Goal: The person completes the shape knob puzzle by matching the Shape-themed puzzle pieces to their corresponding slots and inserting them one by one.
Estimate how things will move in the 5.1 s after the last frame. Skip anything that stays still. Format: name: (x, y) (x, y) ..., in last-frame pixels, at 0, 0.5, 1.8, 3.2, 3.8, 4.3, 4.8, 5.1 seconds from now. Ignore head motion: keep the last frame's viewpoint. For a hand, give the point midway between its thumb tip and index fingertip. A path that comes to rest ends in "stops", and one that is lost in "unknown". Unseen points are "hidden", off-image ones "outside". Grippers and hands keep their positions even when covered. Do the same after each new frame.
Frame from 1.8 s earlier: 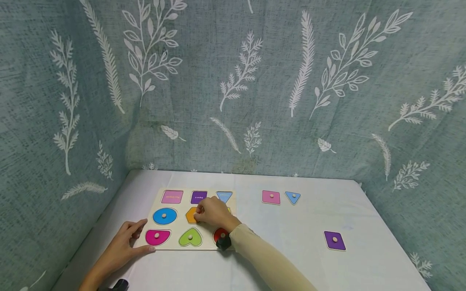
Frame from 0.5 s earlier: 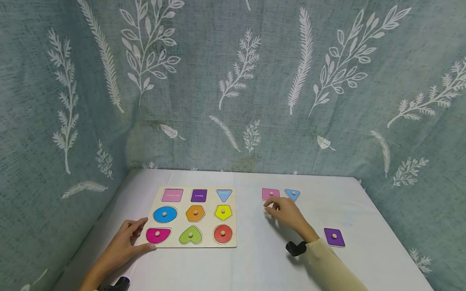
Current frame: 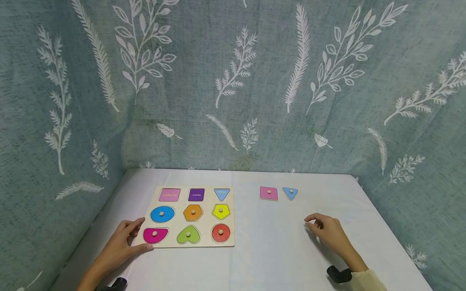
purple square puzzle piece: (332, 235) (332, 234) (332, 235) (308, 225) (294, 218) (284, 208) (270, 204) (267, 203)
right hand: (299, 221) (322, 233) (323, 234) (302, 224) (288, 216) (277, 208) (265, 204) (261, 203)

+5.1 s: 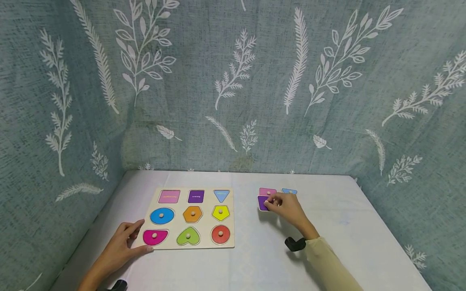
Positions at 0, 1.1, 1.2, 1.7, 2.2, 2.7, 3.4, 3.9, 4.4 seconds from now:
purple square puzzle piece: (267, 204) (235, 200) (232, 200) (222, 199) (210, 200) (200, 198) (196, 198) stops
right hand: (261, 204) (230, 200) (227, 199) (215, 199) (204, 198) (195, 198) (191, 198) stops

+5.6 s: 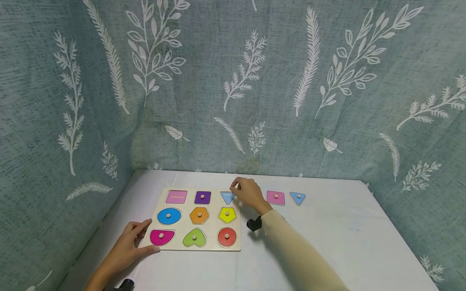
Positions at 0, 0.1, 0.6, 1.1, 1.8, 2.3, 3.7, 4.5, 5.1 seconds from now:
pink rectangle puzzle piece: (275, 198) (275, 198) (276, 197) (276, 197) (276, 197) (276, 197) (265, 194) (247, 189) (230, 188)
right hand: (225, 188) (231, 188) (258, 192) (270, 197) (270, 196) (269, 196) (260, 192) (242, 188) (225, 187)

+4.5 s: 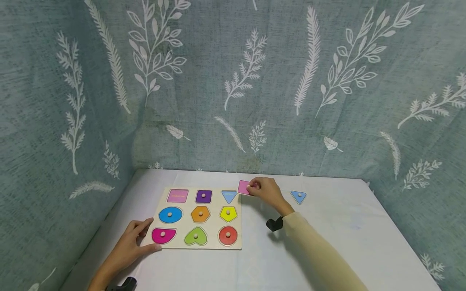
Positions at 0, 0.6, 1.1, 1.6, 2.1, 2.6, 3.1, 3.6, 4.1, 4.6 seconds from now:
pink rectangle puzzle piece: (248, 188) (231, 187) (216, 188) (199, 193) (188, 195) (184, 195) (179, 198) (176, 196) stops
right hand: (242, 187) (226, 186) (211, 187) (194, 191) (185, 194) (181, 194) (178, 198) (175, 195) stops

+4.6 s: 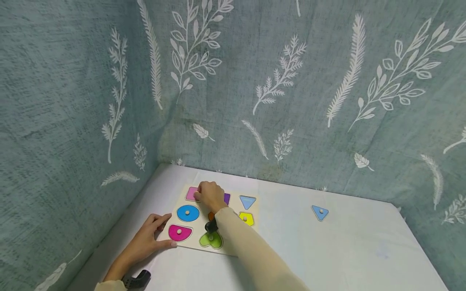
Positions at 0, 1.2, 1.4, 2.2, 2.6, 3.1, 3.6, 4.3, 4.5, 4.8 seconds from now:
light blue triangle puzzle piece: (320, 213) (320, 213) (321, 213) (323, 212) (322, 212) (321, 211) (312, 208) (298, 204) (294, 202) (285, 200)
right hand: (192, 192) (273, 197) (289, 202) (317, 210) (315, 209) (315, 209) (306, 206) (291, 202) (287, 201) (280, 199)

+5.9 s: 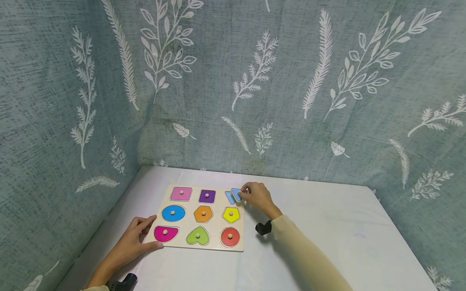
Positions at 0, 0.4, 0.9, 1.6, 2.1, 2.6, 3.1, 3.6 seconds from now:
left hand: (155, 228) (155, 229) (156, 228) (155, 229) (155, 223) (162, 212) (179, 193) (180, 192)
right hand: (234, 192) (229, 194) (228, 195) (228, 195) (289, 202) (328, 219) (325, 225) (327, 229)

